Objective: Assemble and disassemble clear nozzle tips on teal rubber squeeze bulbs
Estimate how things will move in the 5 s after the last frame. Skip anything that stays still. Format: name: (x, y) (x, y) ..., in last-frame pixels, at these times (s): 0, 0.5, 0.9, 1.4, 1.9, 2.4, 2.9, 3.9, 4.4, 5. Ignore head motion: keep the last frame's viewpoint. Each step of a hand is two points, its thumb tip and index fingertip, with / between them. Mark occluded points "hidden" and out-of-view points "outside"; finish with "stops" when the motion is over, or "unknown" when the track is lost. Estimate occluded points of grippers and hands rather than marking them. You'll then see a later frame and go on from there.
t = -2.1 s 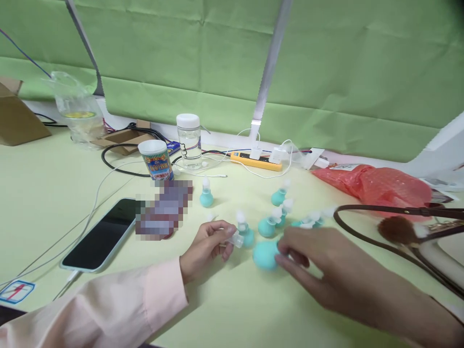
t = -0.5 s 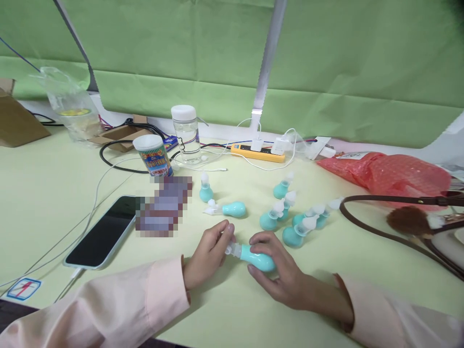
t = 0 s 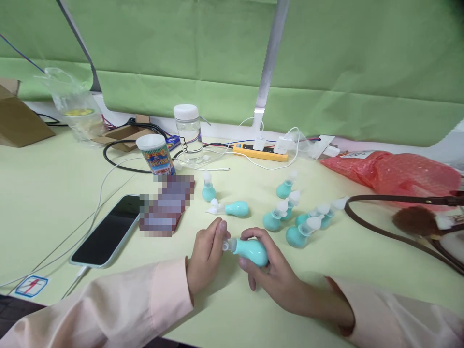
teal rubber squeeze bulb: (252, 251) (250, 257) (258, 266) (261, 264) (257, 266) (265, 250) (268, 249) (270, 245) (250, 199) (240, 192)
teal rubber squeeze bulb: (238, 209) (238, 209) (238, 209) (231, 209) (225, 208) stops
clear plastic nozzle connector: (230, 246) (232, 250) (244, 257) (247, 258) (243, 258) (246, 236) (246, 237) (247, 236) hidden hidden
white cone nozzle tip: (215, 202) (215, 202) hidden hidden hidden (237, 226) (238, 229) (240, 230) (237, 173) (242, 176)
left hand: (224, 223)/(225, 244) (229, 230)/(233, 249) (207, 206)/(222, 199) unknown
right hand: (243, 259)/(242, 242) (241, 256)/(234, 244) (252, 269)/(246, 254) (256, 269)/(247, 255) (252, 271)/(246, 255) (253, 247)/(255, 242) (253, 248)/(257, 242) (252, 247)/(258, 242) (253, 245)/(253, 229) (246, 254)/(250, 249)

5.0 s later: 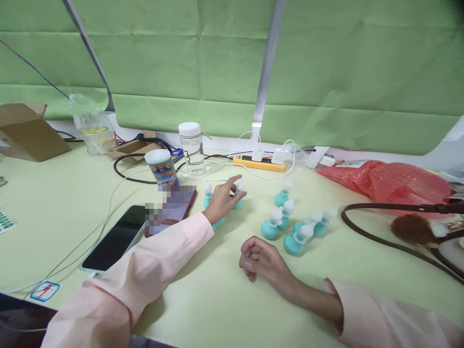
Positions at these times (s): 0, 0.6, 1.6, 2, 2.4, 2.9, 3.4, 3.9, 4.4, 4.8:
teal rubber squeeze bulb: (238, 201) (242, 221) (236, 197) stops
teal rubber squeeze bulb: (218, 221) hidden (218, 215) (221, 211) (224, 208) stops
teal rubber squeeze bulb: (270, 229) (270, 229) (270, 229) (270, 229) (270, 229) (270, 229) (270, 225) (244, 249) (258, 257) (266, 259)
white cone nozzle tip: (278, 214) (278, 214) (278, 214) (278, 214) (278, 214) (278, 214) (279, 215) (238, 226) (235, 233) (232, 229)
left hand: (245, 193)/(244, 179) (251, 200)/(244, 181) (209, 230)/(213, 223) (224, 204)/(224, 200) (226, 196)/(227, 182) (237, 204)/(245, 190) (281, 229)/(280, 219) (252, 235)/(247, 237) (240, 229)/(233, 250) (234, 227)/(231, 236)
right hand: (242, 260)/(247, 256) (245, 251)/(250, 258) (241, 262)/(249, 269) (241, 263)/(249, 271) (240, 265)/(248, 272) (239, 265)/(248, 272) (239, 267)/(246, 272) (248, 262)/(264, 253) (244, 263)/(248, 265) (251, 263)/(255, 254)

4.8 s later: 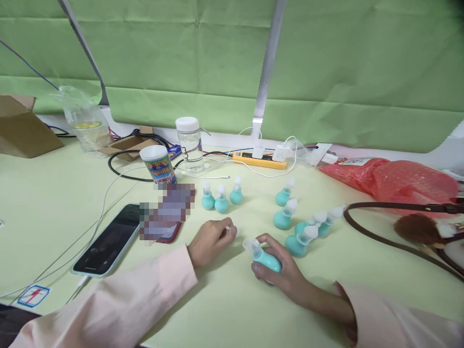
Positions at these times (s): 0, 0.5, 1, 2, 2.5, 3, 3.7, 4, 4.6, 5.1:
teal rubber squeeze bulb: (268, 262) (265, 257) (267, 253) (264, 259) (267, 249) (264, 256) (266, 261) (266, 269) (269, 252) (257, 222)
white cone nozzle tip: (232, 230) hidden hidden hidden hidden hidden hidden (211, 227) stops
clear plastic nozzle connector: (252, 247) (240, 250) (248, 247) (245, 250) (244, 247) (240, 256) hidden hidden (237, 244) (232, 235)
left hand: (235, 228)/(232, 237) (232, 231)/(239, 223) (244, 245)/(249, 244) (239, 247)/(238, 253) (238, 240)/(239, 243) (232, 228)/(233, 230) (254, 265)/(244, 268) (254, 257)/(242, 272) (243, 249)/(240, 243) (233, 237)/(234, 231)
right hand: (252, 267)/(256, 257) (256, 262)/(256, 252) (259, 256)/(256, 250) (260, 260)/(251, 260) (256, 255)/(259, 247) (254, 262)/(256, 253) (253, 266)/(256, 259) (255, 272)/(259, 264) (261, 257)/(258, 245) (262, 230)/(254, 225)

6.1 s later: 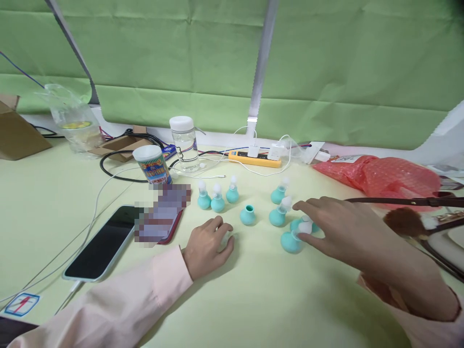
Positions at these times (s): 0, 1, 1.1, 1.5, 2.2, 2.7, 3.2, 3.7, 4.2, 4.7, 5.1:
teal rubber squeeze bulb: (291, 242) (231, 252) (226, 245) (218, 240) (234, 271) (232, 249) (225, 216) stops
white cone nozzle tip: (304, 227) (261, 230) (260, 226) (251, 233) (239, 243) stops
clear plastic nozzle connector: hidden (248, 246) (242, 238) (236, 229) (252, 246) (268, 262) (247, 251) (246, 238) (244, 239) (243, 235) (243, 234)
left hand: (231, 237)/(231, 232) (241, 254)/(240, 250) (238, 250)/(239, 243) (233, 240)/(230, 235) (256, 288)/(242, 275) (244, 257)/(246, 242) (227, 218)/(230, 202) (226, 220)/(229, 210) (239, 245)/(248, 237) (232, 242)/(243, 240) (237, 241)/(245, 240)
right hand: (299, 225)/(300, 217) (253, 223)/(265, 235) (253, 219)/(264, 232) (243, 247)/(239, 236) (243, 261)/(265, 269) (251, 239)/(271, 261) (245, 239)/(259, 259) (246, 228)/(249, 253) (246, 230)/(246, 256) (246, 227)/(247, 249) (246, 228)/(248, 248)

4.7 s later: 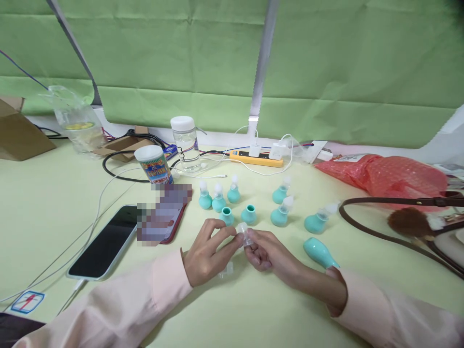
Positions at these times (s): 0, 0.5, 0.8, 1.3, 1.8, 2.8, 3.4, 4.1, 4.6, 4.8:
teal rubber squeeze bulb: (279, 217) (279, 217) (279, 217) (279, 217) (279, 217) (279, 217) (279, 217) (278, 217) (231, 255) (232, 261)
clear plastic nozzle connector: (244, 235) (244, 234) (243, 236) (242, 238) (241, 236) (241, 239) (239, 256) stops
white cone nozzle tip: (289, 202) (289, 202) (289, 202) (289, 202) (289, 202) (289, 202) (289, 202) (287, 202) (265, 248) (268, 253)
left hand: (233, 242)/(244, 240) (238, 241)/(246, 240) (234, 243)/(241, 242) (234, 245)/(235, 249) (236, 242)/(244, 238) (235, 248)/(236, 255) (219, 238)/(220, 244) (223, 228)/(224, 230) (248, 270)/(252, 243) (249, 267)/(251, 255)
right hand: (247, 227)/(249, 249) (247, 228)/(249, 248) (246, 231)/(249, 252) (245, 234)/(251, 257) (246, 230)/(251, 252) (249, 232)/(254, 254) (238, 263)/(243, 260) (281, 206)/(290, 207) (255, 257)/(257, 249) (254, 254)/(269, 260)

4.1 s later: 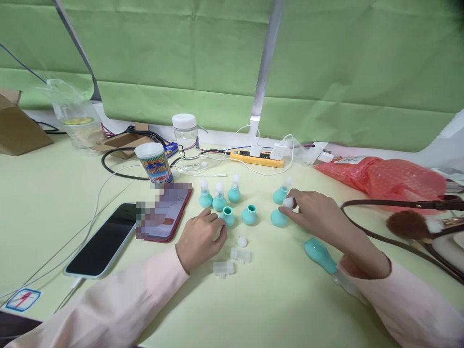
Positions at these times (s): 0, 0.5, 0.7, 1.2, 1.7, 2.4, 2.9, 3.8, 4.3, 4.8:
teal rubber squeeze bulb: (279, 217) (233, 255) (234, 261) (223, 245) (226, 259) (232, 272) (232, 275) (222, 251) (223, 244) (243, 274)
white cone nozzle tip: (289, 202) (268, 248) (270, 253) (259, 242) hidden hidden hidden (258, 249) (258, 249) hidden
left hand: (224, 227)/(225, 230) (251, 271)/(254, 243) (251, 267)/(253, 255) (233, 231)/(238, 238) (239, 232)/(241, 239) (244, 240)/(249, 248) (245, 243)/(248, 250) (231, 221)/(234, 229) (244, 238)/(234, 250) (264, 290)/(257, 287)
right hand: (283, 206)/(292, 207) (258, 258)/(260, 249) (256, 254)/(271, 261) (249, 237)/(272, 250) (255, 249)/(252, 240) (259, 251)/(248, 251) (256, 252)/(250, 253) (261, 242)/(259, 246) (255, 239)/(252, 241) (248, 260)/(271, 278)

